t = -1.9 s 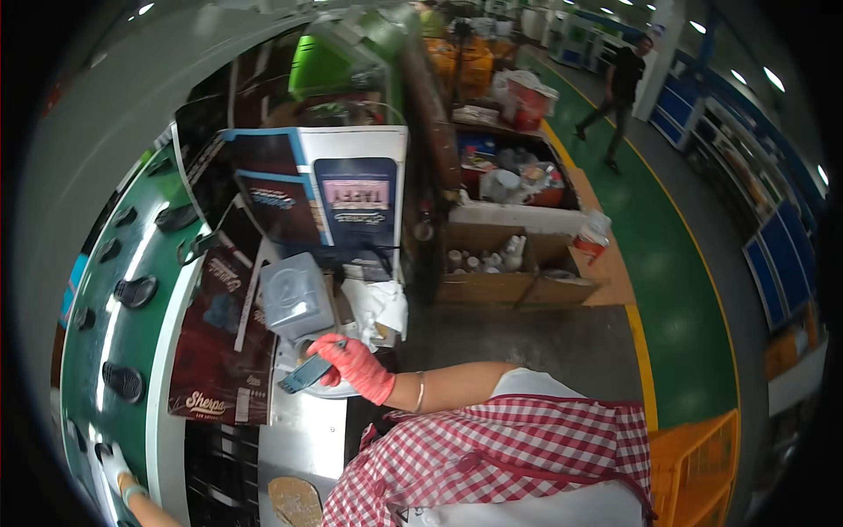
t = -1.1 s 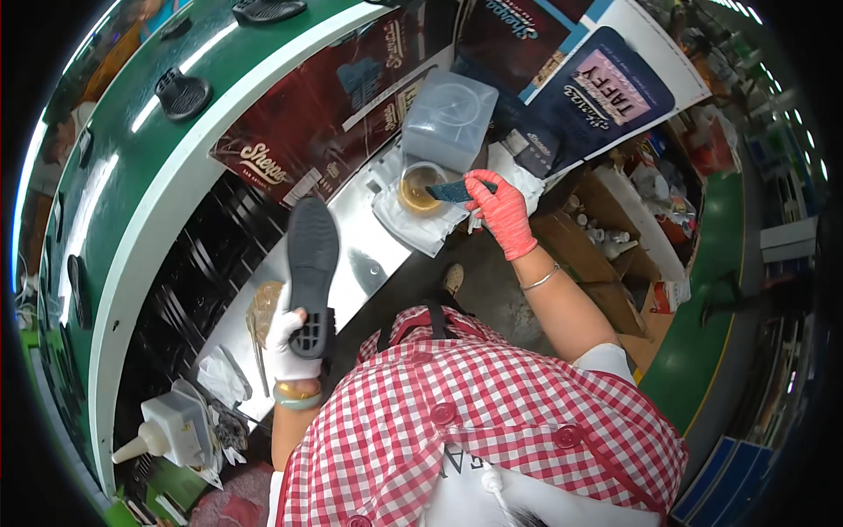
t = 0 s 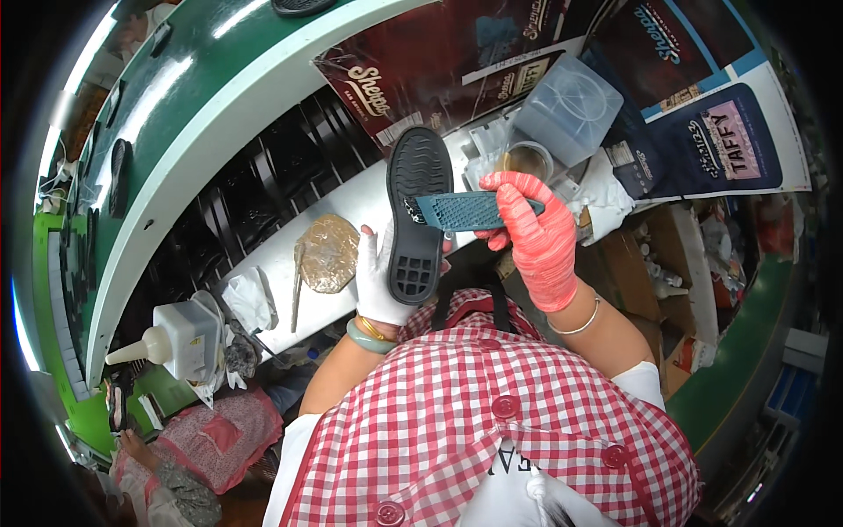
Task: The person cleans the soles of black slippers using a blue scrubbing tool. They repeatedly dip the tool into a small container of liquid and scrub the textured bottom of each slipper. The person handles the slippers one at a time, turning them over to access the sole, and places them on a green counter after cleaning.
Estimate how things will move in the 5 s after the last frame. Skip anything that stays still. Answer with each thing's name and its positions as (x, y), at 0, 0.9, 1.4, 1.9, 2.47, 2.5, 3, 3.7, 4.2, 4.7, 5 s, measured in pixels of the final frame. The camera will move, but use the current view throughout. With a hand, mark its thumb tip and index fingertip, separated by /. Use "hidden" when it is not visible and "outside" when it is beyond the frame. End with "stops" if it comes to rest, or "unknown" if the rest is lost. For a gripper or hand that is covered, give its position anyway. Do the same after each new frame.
blue scrubbing tool: (469, 211) (444, 261) (448, 285) (434, 287) (455, 290) (458, 289) (549, 186) (538, 184) (460, 228) (461, 222) (474, 190)
black slipper sole: (419, 215) (409, 197) (445, 224) (454, 282) (459, 291) (459, 291) (383, 217) (404, 253) (415, 189) (421, 196) (427, 201)
left hand: (359, 232)/(418, 216) (350, 217)/(411, 189) (370, 210)/(446, 206) (407, 212)/(474, 251) (409, 212)/(466, 269) (406, 213)/(465, 269) (357, 237)/(380, 218) (368, 264)/(399, 259) (373, 230)/(424, 208) (383, 248)/(433, 217) (386, 258)/(435, 223)
right hand: (507, 189)/(488, 186) (473, 241)/(460, 237) (473, 260)/(458, 260) (438, 255)/(436, 259) (466, 258)/(463, 265) (472, 259)/(469, 264) (582, 174)/(569, 174) (562, 173)/(555, 174) (505, 209)/(485, 199) (499, 214)/(486, 201) (513, 180)/(500, 170)

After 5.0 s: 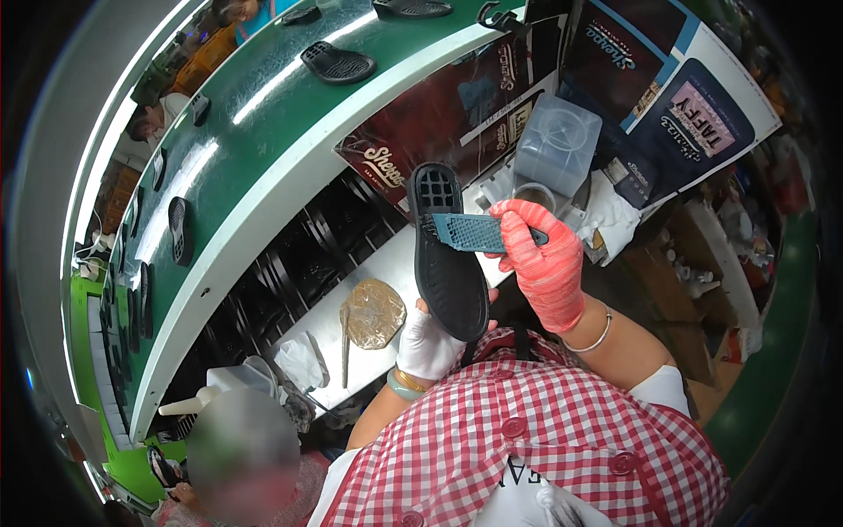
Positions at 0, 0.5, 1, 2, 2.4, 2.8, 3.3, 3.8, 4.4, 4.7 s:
blue scrubbing tool: (478, 233) (477, 251) (476, 291) (447, 309) (441, 310) (451, 309) (485, 309) (439, 300) (556, 187) (550, 209)
black slipper sole: (447, 250) (451, 248) (454, 251) (469, 313) (468, 317) (475, 319) (468, 318) (456, 302) (333, 185) (274, 109)
left hand: (419, 300)/(458, 268) (419, 291)/(460, 264) (407, 284)/(452, 266) (434, 285)/(470, 297) (444, 299)/(461, 295) (435, 300)/(450, 295) (427, 287)/(445, 303) (431, 270)/(453, 299) (260, 216)/(312, 186) (240, 174)/(265, 164)
right hand: (506, 219)/(496, 213) (505, 228)/(491, 230) (498, 266)/(487, 269) (448, 283)/(449, 292) (439, 289)/(442, 294) (449, 286)/(453, 290) (495, 284)/(493, 291) (479, 322)/(466, 304) (611, 207)/(595, 184) (590, 217)/(580, 199)

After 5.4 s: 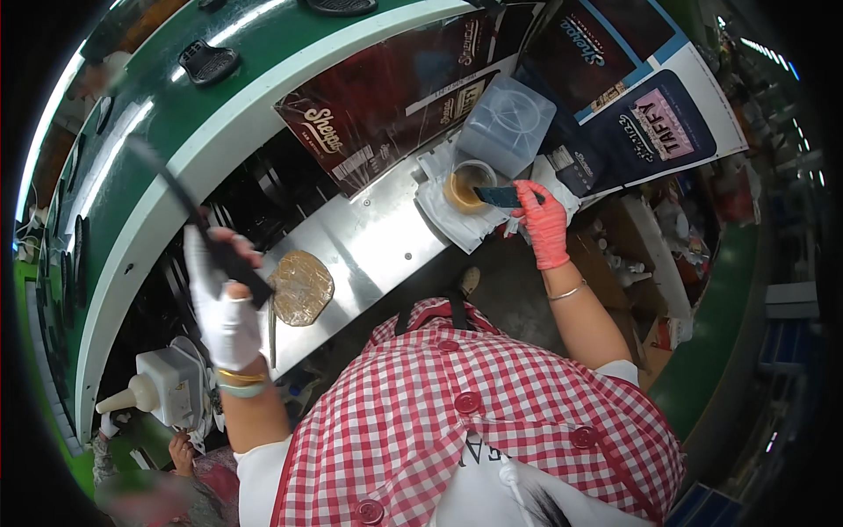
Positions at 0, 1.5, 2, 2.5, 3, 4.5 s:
blue scrubbing tool: (501, 196) (396, 253) (396, 285) (397, 295) (377, 304) (483, 193)
black slipper sole: (204, 227) (367, 248) (366, 236) (407, 270) (411, 302) (368, 275)
left hand: (231, 271)/(206, 215) (307, 277)/(354, 242) (309, 265)/(353, 227) (333, 253)/(402, 250) (366, 251)/(408, 267) (337, 291)/(367, 283)
right hand: (520, 184)/(517, 184) (423, 225)/(408, 229) (415, 259)/(404, 261) (404, 262)/(400, 267) (367, 283)/(370, 284) (497, 182)/(496, 179)

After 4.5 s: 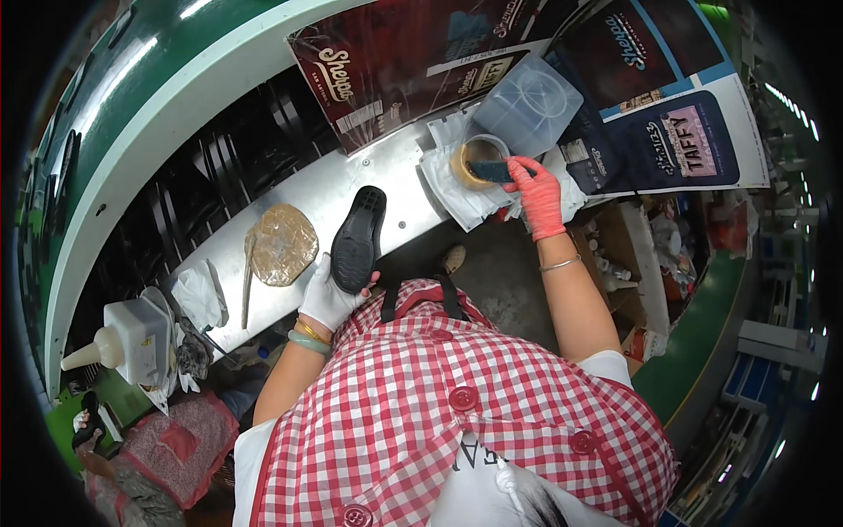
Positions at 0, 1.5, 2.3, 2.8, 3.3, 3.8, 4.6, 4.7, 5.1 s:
blue scrubbing tool: (494, 171) (447, 172) (417, 231) (411, 263) (384, 264) (387, 261) (443, 259) (458, 263) (380, 250)
black slipper sole: (358, 238) (382, 196) (389, 191) (407, 202) (411, 249) (402, 266) stops
left hand: (323, 252)/(356, 247) (346, 257)/(396, 224) (335, 231)/(391, 213) (336, 221)/(394, 214) (358, 225)/(402, 244) (358, 225)/(391, 251) (368, 228)/(386, 250) (364, 228)/(386, 255) (370, 234)/(398, 249)
right hand: (511, 162)/(509, 159) (486, 161)/(471, 152) (460, 204)/(440, 204) (439, 238)/(426, 237) (402, 230)/(393, 237) (391, 233)/(389, 238) (456, 234)/(448, 237) (474, 237)/(464, 240) (428, 275)/(417, 254)

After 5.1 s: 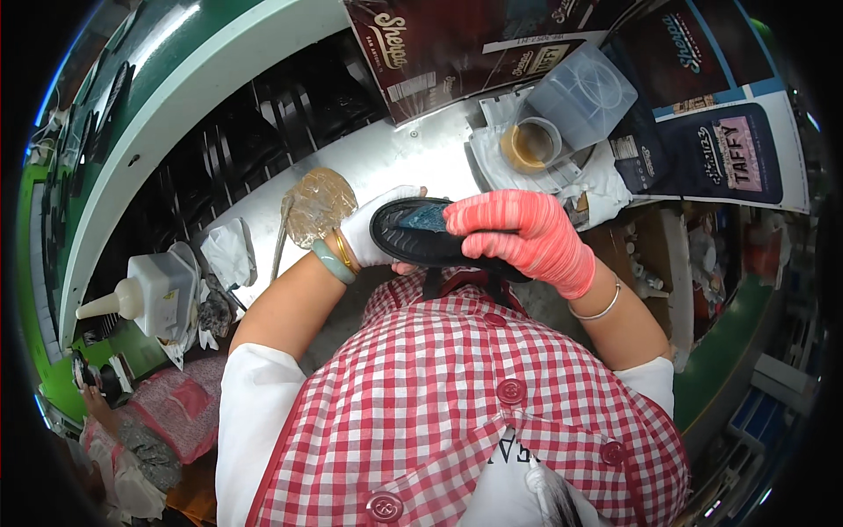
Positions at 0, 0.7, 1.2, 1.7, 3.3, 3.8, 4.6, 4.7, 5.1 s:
blue scrubbing tool: (428, 217) (578, 115) (558, 147) (570, 159) (469, 174) (433, 213) (425, 240) (421, 236) (404, 237)
black slipper sole: (441, 237) (246, 41) outside stops
black slipper sole: (109, 112) (109, 112) (120, 91) (179, 128) (414, 183) (400, 179) (427, 237) (427, 241) (436, 243)
left hand: (417, 203)/(443, 222) (158, 82)/(214, 43) (120, 110)/(104, 126) (192, 182)/(194, 132) (349, 188)/(411, 178) (332, 189)/(399, 168) (378, 167)/(455, 194) (384, 167)/(458, 206) (397, 173)/(450, 211)
right hand: (475, 250)/(466, 226) (641, 152)/(623, 122) (604, 167)/(594, 150) (607, 157)/(597, 154) (513, 149)/(496, 152) (465, 187)/(451, 191) (438, 204)/(433, 210) (430, 201)/(429, 206) (406, 203)/(409, 210)

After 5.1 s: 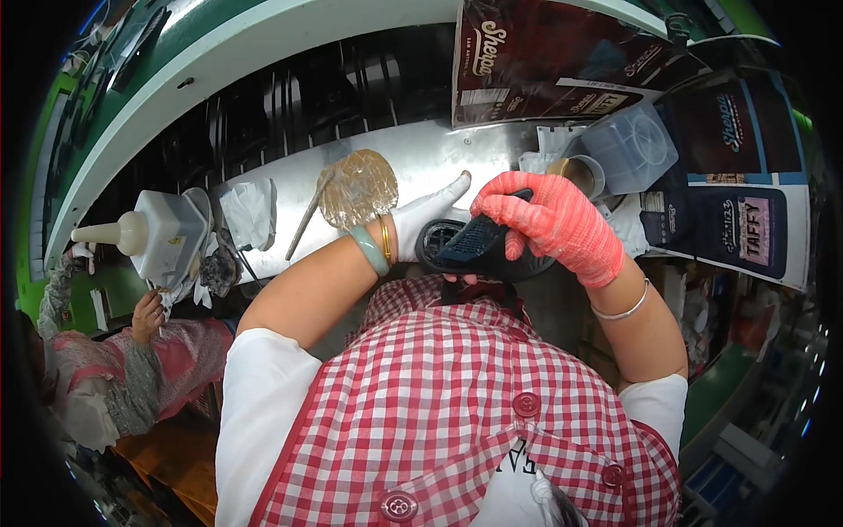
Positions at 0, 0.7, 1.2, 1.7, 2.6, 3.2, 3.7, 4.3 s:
blue scrubbing tool: (476, 237) (559, 219) (592, 191) (581, 196) (543, 194) (553, 195) (518, 229) (490, 245)
black slipper sole: (481, 250) (473, 221) (421, 204) (449, 188) (489, 171) (494, 177) (486, 174) (485, 228)
left hand: (463, 174)/(499, 223) (453, 179)/(475, 206) (383, 204)/(418, 205) (412, 195)/(448, 197) (438, 202)/(491, 190) (438, 208)/(490, 199) (425, 185)/(481, 190) (443, 191)/(488, 217)
right hand: (491, 206)/(482, 213) (605, 203)/(585, 206) (610, 187)/(605, 185) (615, 193)/(601, 190) (588, 192)/(573, 177) (601, 182)/(578, 174) (561, 210)/(539, 211) (527, 218)/(506, 224)

